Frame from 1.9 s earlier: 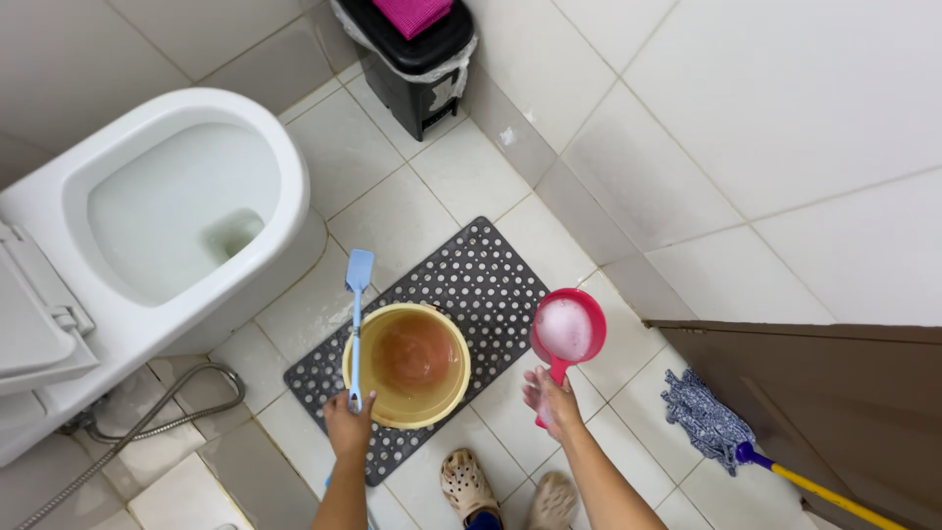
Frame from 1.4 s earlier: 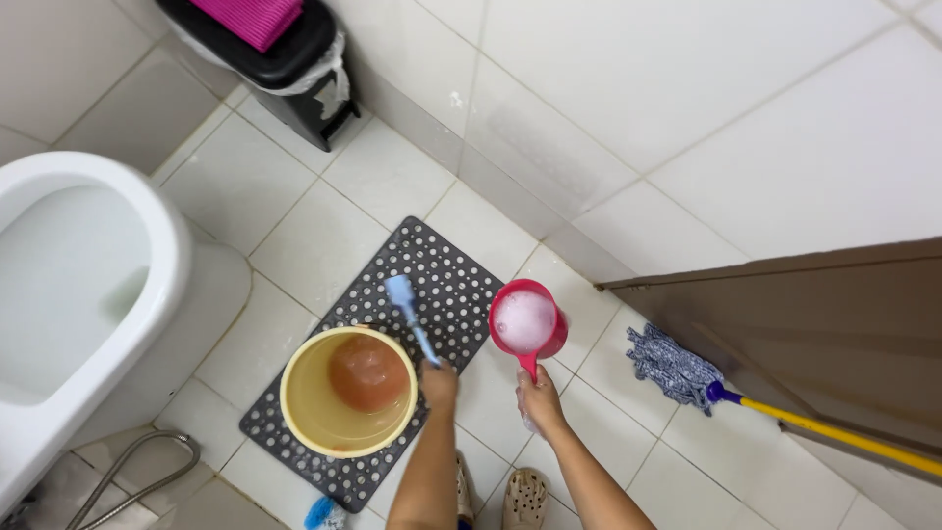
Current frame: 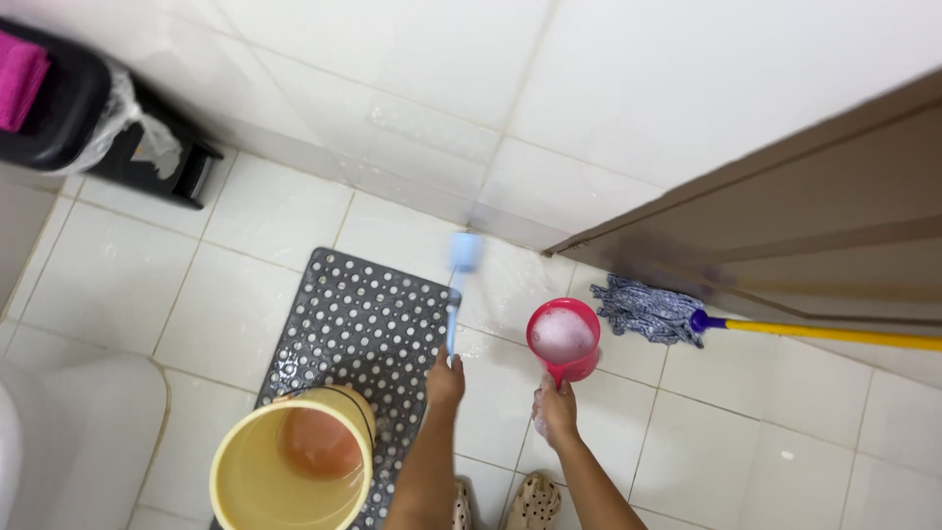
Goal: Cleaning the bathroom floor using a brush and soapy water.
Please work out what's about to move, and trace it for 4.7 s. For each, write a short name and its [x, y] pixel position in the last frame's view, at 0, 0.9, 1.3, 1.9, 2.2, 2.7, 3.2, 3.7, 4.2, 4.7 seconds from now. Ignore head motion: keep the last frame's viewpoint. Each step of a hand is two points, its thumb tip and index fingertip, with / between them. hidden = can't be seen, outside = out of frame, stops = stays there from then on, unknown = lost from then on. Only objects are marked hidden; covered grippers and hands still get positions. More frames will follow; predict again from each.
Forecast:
pale blue long-handled scrub brush: [456, 296] [697, 360] [629, 397] [795, 458] [841, 439] outside outside outside outside outside
red plastic water dipper: [564, 340] [800, 432] [801, 433] outside outside outside outside outside outside outside
left hand: [458, 357]/[443, 344] [666, 424]/[649, 398] [658, 480]/[632, 458] [758, 513]/[740, 481] [805, 505]/[790, 473] [936, 506]/[914, 474] outside outside outside outside
right hand: [545, 376]/[546, 382] [775, 479]/[772, 487] [777, 487]/[770, 489] outside outside outside outside outside outside outside

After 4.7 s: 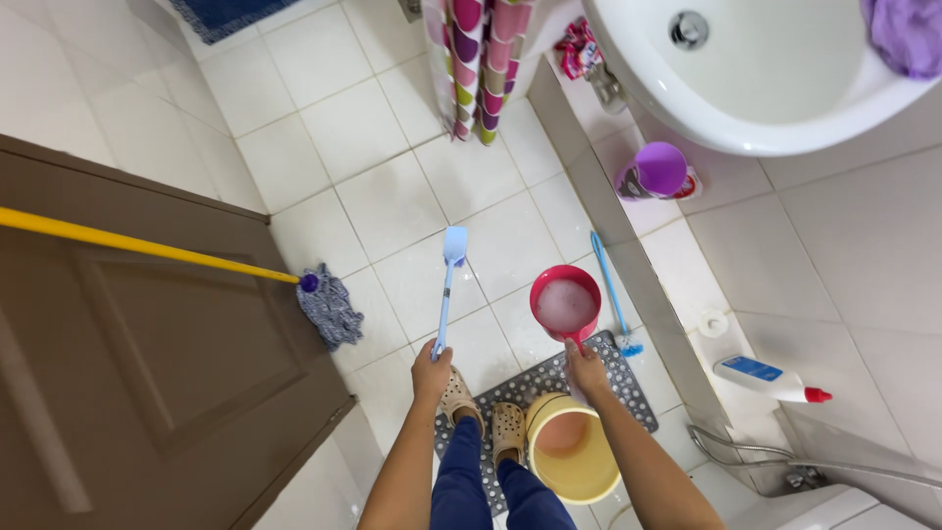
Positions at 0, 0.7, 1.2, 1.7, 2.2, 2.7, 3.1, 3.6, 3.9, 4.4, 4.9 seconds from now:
pale blue long-handled scrub brush: [447, 291] [518, 339] [492, 277] [498, 270] [525, 255] [504, 244] [505, 213] [517, 144] [501, 147] [479, 150] [473, 110]
red plastic water dipper: [565, 305] [548, 306] [544, 282] [550, 271] [559, 257] [554, 238] [547, 213] [551, 162] [537, 147] [511, 138] [507, 127]
left hand: [449, 349]/[440, 341] [496, 364]/[494, 353] [480, 314]/[477, 309] [492, 307]/[487, 298] [509, 279]/[509, 270] [489, 274]/[486, 265] [500, 246]/[495, 235] [507, 173]/[506, 166] [484, 171]/[484, 165] [469, 173]/[466, 167] [471, 136]/[467, 131]
right hand: [568, 339]/[567, 358] [544, 331]/[543, 335] [536, 304]/[535, 309] [538, 293]/[537, 298] [546, 277]/[546, 281] [543, 258]/[544, 262] [536, 232]/[536, 236] [537, 179]/[539, 182] [525, 164]/[526, 167] [504, 154]/[504, 154] [497, 141]/[498, 143]

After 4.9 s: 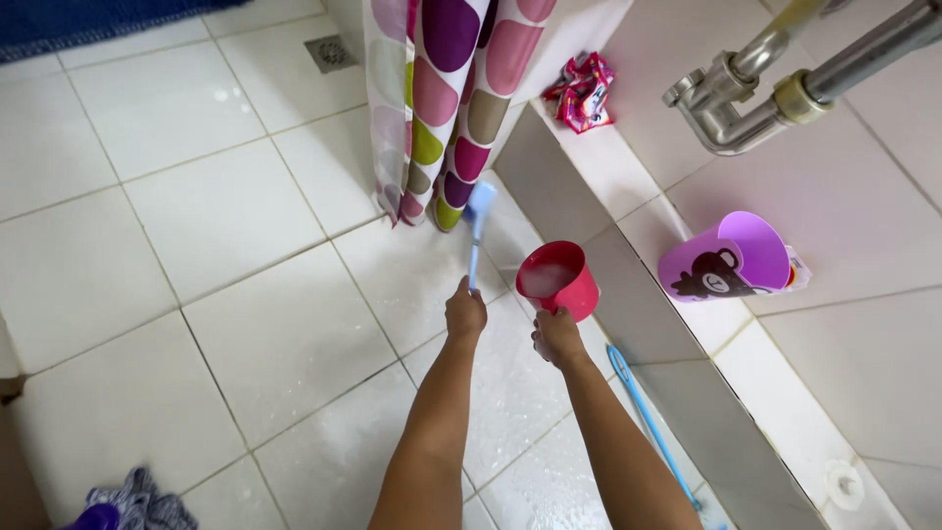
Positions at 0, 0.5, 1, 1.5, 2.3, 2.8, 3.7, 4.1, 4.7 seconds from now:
pale blue long-handled scrub brush: [475, 240] [425, 308] [341, 408] [209, 525] [102, 341] [15, 237] [247, 126] [274, 62] [135, 97]
red plastic water dipper: [558, 283] [534, 303] [421, 342] [315, 405] [186, 235] [96, 134] [314, 74] [357, 49] outside
left hand: [476, 289]/[466, 276] [416, 371]/[406, 352] [359, 494]/[347, 471] outside [164, 383]/[158, 383] [72, 281]/[66, 285] [218, 183]/[220, 173] [285, 119]/[278, 114] [131, 155]/[128, 152]
right hand: [539, 313]/[539, 312] [517, 341]/[519, 330] [416, 402]/[421, 398] [328, 470]/[340, 457] [195, 297]/[218, 280] [97, 201]/[125, 185] [301, 126]/[308, 122] [329, 100]/[341, 93] [183, 56]/[197, 43]

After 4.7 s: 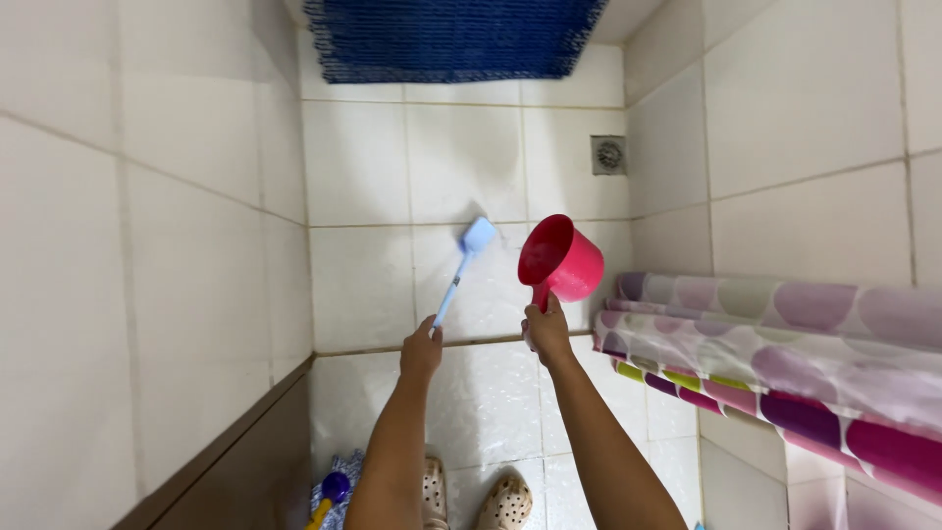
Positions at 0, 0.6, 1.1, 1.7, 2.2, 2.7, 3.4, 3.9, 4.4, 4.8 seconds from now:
pale blue long-handled scrub brush: [458, 278] [406, 251] [357, 228] [542, 179] [509, 219] [497, 201] [590, 56] [814, 272] outside outside
red plastic water dipper: [559, 261] [463, 186] [499, 177] [607, 216] [620, 220] [713, 212] outside outside outside outside
left hand: [439, 327]/[433, 314] [397, 297]/[387, 289] [380, 254]/[368, 255] [541, 203]/[533, 196] [516, 252]/[508, 244] [499, 241]/[483, 221] outside unknown
right hand: [528, 309]/[535, 289] [436, 257]/[447, 229] [478, 226]/[483, 214] [585, 243]/[584, 246] [603, 255]/[598, 257] [704, 292]/[689, 289] outside outside outside outside

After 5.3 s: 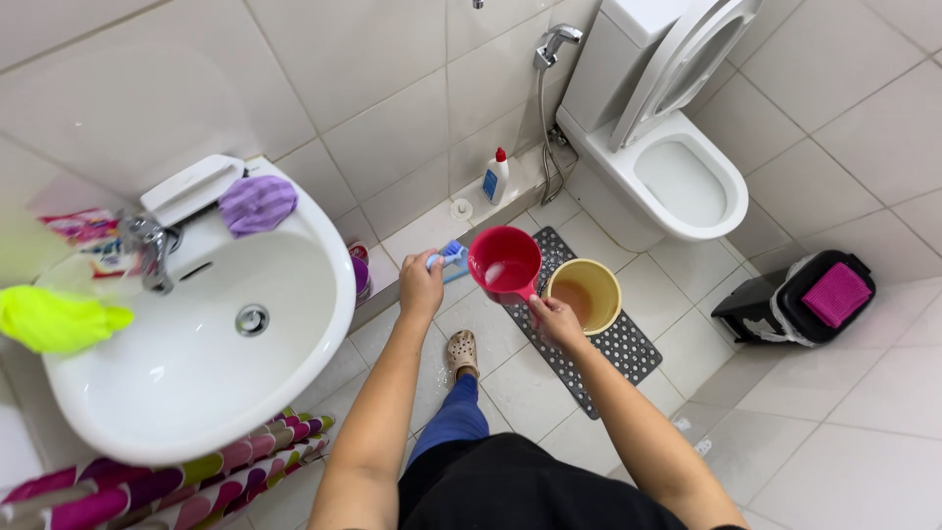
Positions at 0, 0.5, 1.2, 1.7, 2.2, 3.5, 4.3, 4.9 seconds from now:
pale blue long-handled scrub brush: [443, 258] [481, 182] [494, 153] [281, 224] stops
red plastic water dipper: [505, 265] [540, 227] [536, 225] [492, 220] [441, 196] [280, 297] [271, 321] [271, 321]
chrome sink faucet handle: [147, 236] [147, 236] [147, 236] [147, 236] [147, 236] [120, 243] [50, 258] outside
left hand: [441, 262]/[435, 255] [482, 206]/[480, 199] [493, 184]/[481, 166] [459, 199]/[454, 190] [433, 194]/[411, 192] [205, 355]/[185, 358] [184, 316]/[189, 309] [109, 343]/[117, 333]
right hand: [531, 296]/[534, 316] [553, 225]/[550, 240] [550, 208]/[548, 221] [523, 207]/[526, 223] [512, 185]/[516, 202] [124, 256]/[115, 248] [117, 269]/[125, 265] [183, 312]/[178, 313]

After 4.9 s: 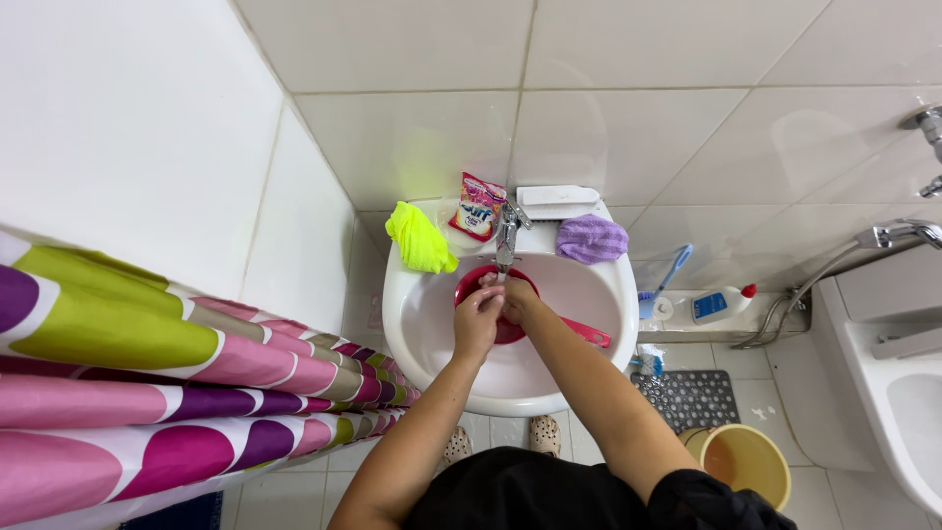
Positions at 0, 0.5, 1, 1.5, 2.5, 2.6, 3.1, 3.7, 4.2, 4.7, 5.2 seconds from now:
red plastic water dipper: [497, 305] [497, 305] [497, 305] [497, 305] [490, 318] [490, 323] [491, 321] [491, 306] [492, 284] [490, 288] [478, 296]
left hand: [499, 295]/[502, 289] [495, 279]/[492, 282] [511, 274]/[514, 266] [482, 257]/[491, 273] [486, 288]/[487, 286] [492, 286]/[495, 290] [497, 282]/[501, 281] [477, 289]/[479, 282] [477, 283]/[479, 272] [475, 286]/[479, 277] [478, 277]/[477, 275]
right hand: [495, 276]/[491, 275] [494, 274]/[484, 280] [500, 262]/[491, 267] [486, 288]/[494, 278] [485, 303]/[481, 303] [482, 330]/[483, 327] [468, 341]/[466, 330] [481, 319]/[476, 311] [492, 281]/[495, 275] [479, 271]/[479, 271] [478, 278]/[473, 283]

